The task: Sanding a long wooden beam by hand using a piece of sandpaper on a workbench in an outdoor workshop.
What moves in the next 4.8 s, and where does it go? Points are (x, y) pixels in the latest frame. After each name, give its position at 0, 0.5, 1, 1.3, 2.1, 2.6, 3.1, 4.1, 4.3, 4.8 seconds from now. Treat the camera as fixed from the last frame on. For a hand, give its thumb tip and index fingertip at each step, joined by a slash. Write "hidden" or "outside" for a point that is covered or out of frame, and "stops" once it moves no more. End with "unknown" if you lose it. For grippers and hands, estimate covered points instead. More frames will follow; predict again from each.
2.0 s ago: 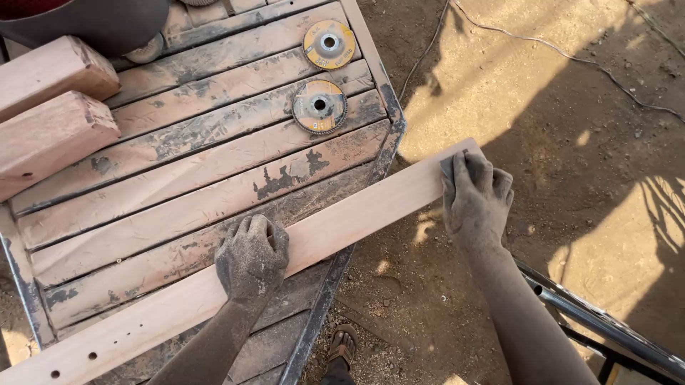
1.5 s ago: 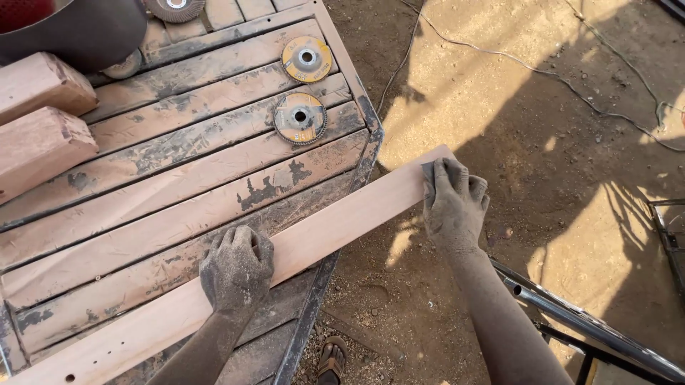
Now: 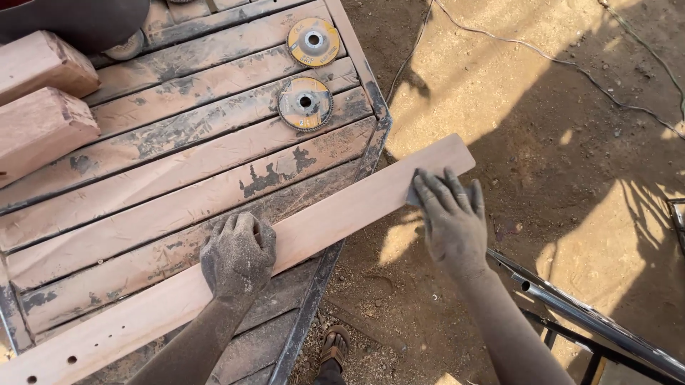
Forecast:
long tapered wooden plank: (166, 307) (164, 304) (158, 305) (160, 309) (187, 287) (186, 292) (184, 295) (179, 297) (173, 304) (132, 330)
dark piece of sandpaper: (417, 192) (422, 186) (395, 202) (284, 281) (349, 238) (228, 290) (243, 271) (330, 228) (300, 249) (258, 273)
left hand: (262, 224)/(255, 234) (261, 220)/(253, 232) (254, 213)/(249, 230) (244, 212)/(246, 226) (62, 321)/(64, 330) (59, 323)/(65, 332) (62, 323)/(66, 334) (53, 327)/(56, 337) (50, 328)/(56, 338) (29, 333)/(47, 332)
right hand: (421, 206)/(417, 176) (425, 199)/(421, 169) (396, 218)/(395, 186) (290, 295)/(283, 263) (348, 259)/(321, 234) (234, 335)/(189, 316) (212, 316)/(200, 271) (291, 234)/(290, 214) (268, 257)/(280, 228) (232, 281)/(238, 256)

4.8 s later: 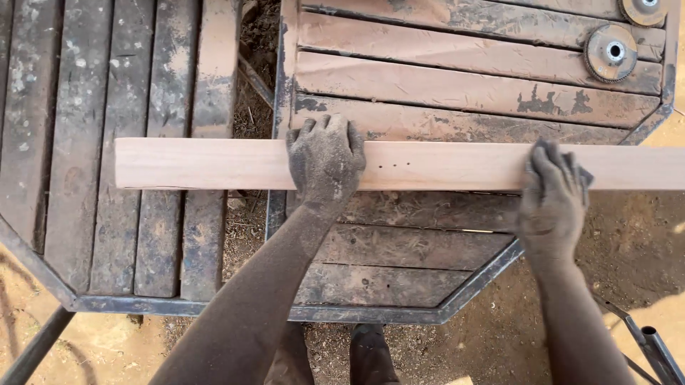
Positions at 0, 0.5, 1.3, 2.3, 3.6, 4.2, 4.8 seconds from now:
long tapered wooden plank: (447, 167) (435, 168) (384, 168) (377, 162) (379, 164) (372, 168) (379, 175)
dark piece of sandpaper: (570, 174) (246, 187) (341, 161) (174, 183) (184, 173) (283, 172) (271, 124)
left hand: (349, 124)/(347, 134) (110, 132)/(132, 136) (96, 142)/(107, 138) (124, 157)/(119, 145) (119, 160)/(118, 149) (117, 153)/(110, 140) (115, 190)/(93, 164)
right hand: (527, 172)/(537, 153) (205, 215)/(207, 185) (305, 167)/(310, 139) (130, 204)/(133, 173) (137, 196)/(145, 169) (251, 187)/(254, 166) (273, 85)/(288, 102)

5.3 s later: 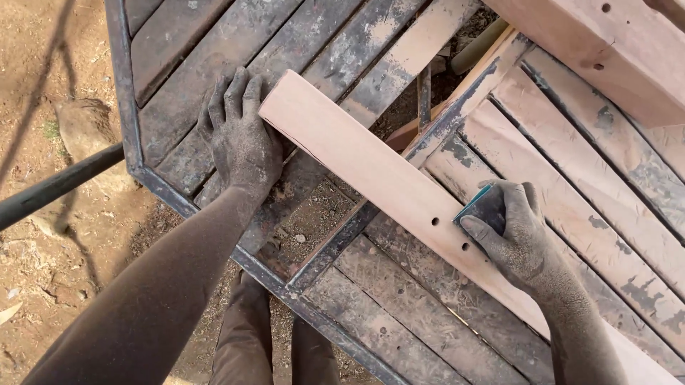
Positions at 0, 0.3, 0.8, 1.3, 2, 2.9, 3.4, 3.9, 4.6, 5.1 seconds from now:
long tapered wooden plank: (524, 296) (533, 290) (500, 260) (463, 255) (530, 317) (526, 297) (503, 266) (524, 296) (523, 281) (511, 285)
dark piece of sandpaper: (484, 209) (515, 237) (318, 82) (284, 66) (327, 145) (473, 224) (341, 143) (465, 218) (317, 91) (566, 334)
left hand: (266, 112)/(257, 80) (275, 116)/(262, 82) (268, 117)/(256, 82) (267, 125)/(256, 83) (265, 125)/(254, 87) (262, 120)/(248, 80) (262, 111)/(241, 76) (264, 114)/(246, 78) (271, 115)/(253, 77) (268, 122)/(248, 85)
right hand: (468, 222)/(484, 202) (504, 244)/(512, 218) (297, 94)/(332, 68) (264, 82)/(298, 56) (320, 148)/(332, 97) (467, 234)/(484, 204) (322, 127)/(341, 74) (457, 208)/(490, 167) (301, 76)/(347, 32) (559, 329)/(583, 290)

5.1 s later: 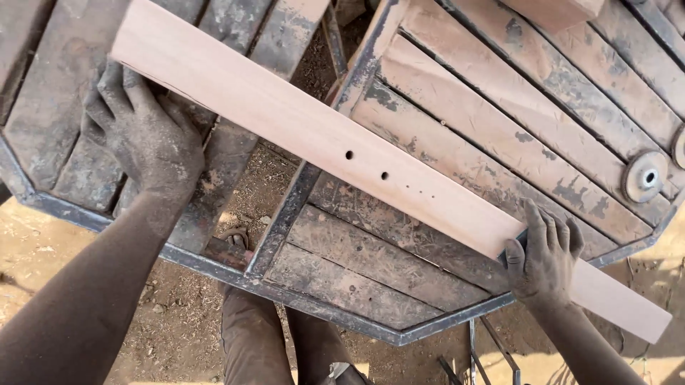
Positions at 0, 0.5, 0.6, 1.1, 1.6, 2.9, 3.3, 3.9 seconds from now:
long tapered wooden plank: (462, 214) (445, 197) (447, 197) (386, 202) (369, 208) (354, 197) stops
dark piece of sandpaper: (517, 245) (461, 207) (463, 205) (404, 210) (481, 294) (343, 143) (452, 253) (482, 285)
left hand: (172, 105)/(132, 66) (174, 106)/(131, 55) (164, 96)/(133, 55) (168, 89)/(129, 59) (175, 88)/(134, 61) (176, 82)/(137, 55) (174, 82)/(130, 55) (163, 84)/(135, 62)
right hand: (510, 242)/(526, 202) (452, 197)/(464, 165) (454, 195)/(465, 170) (400, 201)/(422, 182) (483, 284)/(494, 248) (346, 126)/(370, 108) (454, 229)/(460, 217) (485, 274)/(492, 253)

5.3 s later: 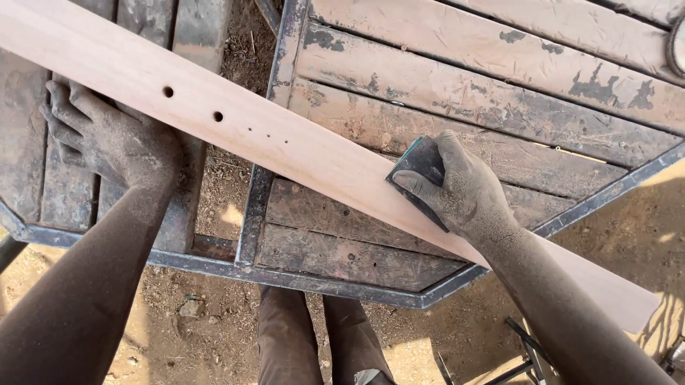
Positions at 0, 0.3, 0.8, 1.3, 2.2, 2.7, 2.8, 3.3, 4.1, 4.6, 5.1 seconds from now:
long tapered wooden plank: (330, 164) (334, 165) (336, 168) (338, 170) (344, 168) (331, 164) (304, 159) (217, 135) (309, 154) (335, 166) (331, 165)
dark piece of sandpaper: (422, 171) (429, 169) (453, 195) (440, 187) (369, 138) (351, 181) (280, 150) outside (172, 85) (439, 205) (253, 129)
left hand: (118, 91)/(87, 91) (117, 97)/(80, 82) (117, 96)/(85, 88) (112, 94)/(74, 83) (112, 90)/(77, 83) (112, 95)/(50, 74) (109, 95)/(46, 74) (68, 85)/(32, 70) (100, 91)/(59, 74) (106, 99)/(52, 70) (65, 75)/outside
right hand: (403, 178)/(427, 164) (404, 172)/(440, 166) (430, 195)/(452, 191) (415, 189)/(452, 188) (346, 153)/(380, 104) (349, 194)/(358, 129) (276, 161)/(281, 92) outside (166, 98)/(175, 21) (429, 211)/(470, 175) (232, 135)/(264, 75)

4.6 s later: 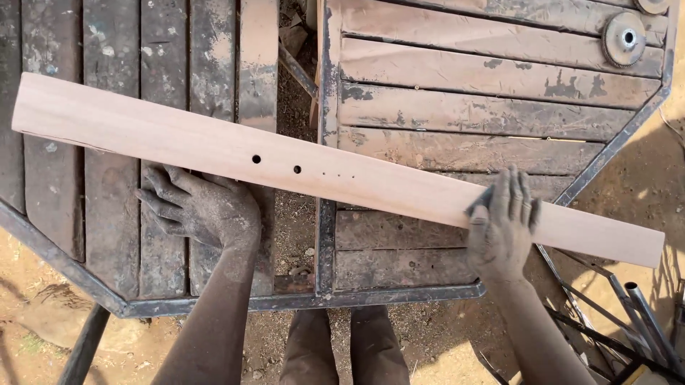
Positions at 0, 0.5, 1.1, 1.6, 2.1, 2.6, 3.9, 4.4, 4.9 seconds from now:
dark piece of sandpaper: (484, 201) (341, 172) (566, 201) (490, 207) (627, 232) (533, 221) (553, 221) (630, 229) (577, 208)
left hand: (202, 175)/(164, 161) (177, 162)/(129, 171) (457, 150)/(437, 155) (431, 136)/(408, 152) (437, 136)/(415, 151) (433, 135)/(414, 142) (426, 141)/(409, 149) (429, 139)/(411, 148) (431, 141)/(415, 149)
right hand: (477, 207)/(503, 172) (323, 180)/(348, 130) (568, 204)/(580, 183) (462, 153)/(465, 154) (667, 212)/(655, 219) (521, 182)/(516, 187) (507, 181)/(512, 177) (617, 174)/(607, 187) (594, 178)/(591, 187)

